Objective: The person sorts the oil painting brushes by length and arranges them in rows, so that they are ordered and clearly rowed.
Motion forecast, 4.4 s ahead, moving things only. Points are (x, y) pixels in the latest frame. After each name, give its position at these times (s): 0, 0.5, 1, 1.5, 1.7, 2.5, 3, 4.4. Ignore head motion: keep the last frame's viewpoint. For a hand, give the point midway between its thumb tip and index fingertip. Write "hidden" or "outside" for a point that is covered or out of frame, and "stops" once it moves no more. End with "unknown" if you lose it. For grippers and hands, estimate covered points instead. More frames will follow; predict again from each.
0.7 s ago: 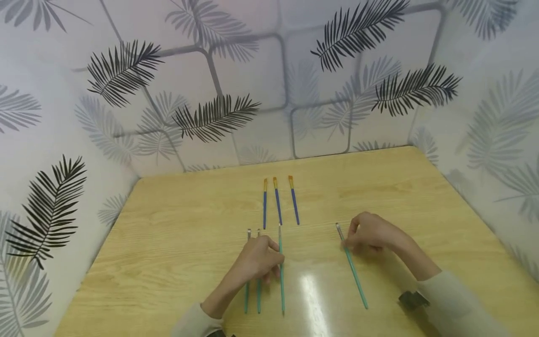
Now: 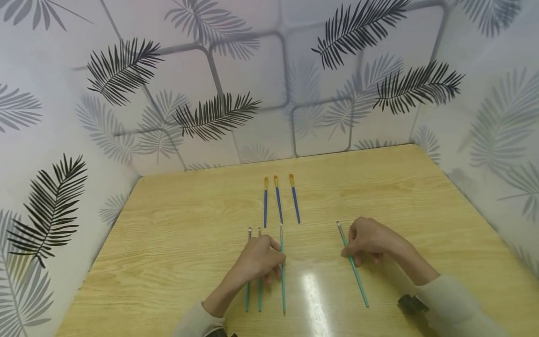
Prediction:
teal-handled paintbrush: (353, 264) (352, 261) (351, 262) (333, 254) (331, 251) (313, 256) (304, 262) (293, 267)
teal-handled paintbrush: (283, 269) (283, 269) (281, 268) (278, 268) (276, 268) (273, 268) stops
left hand: (282, 247) (282, 248) (281, 248) (276, 248) (275, 248) (272, 249) (274, 251) (272, 259)
right hand: (343, 246) (344, 247) (345, 246) (328, 237) (325, 235) (308, 240) (301, 245) (291, 253)

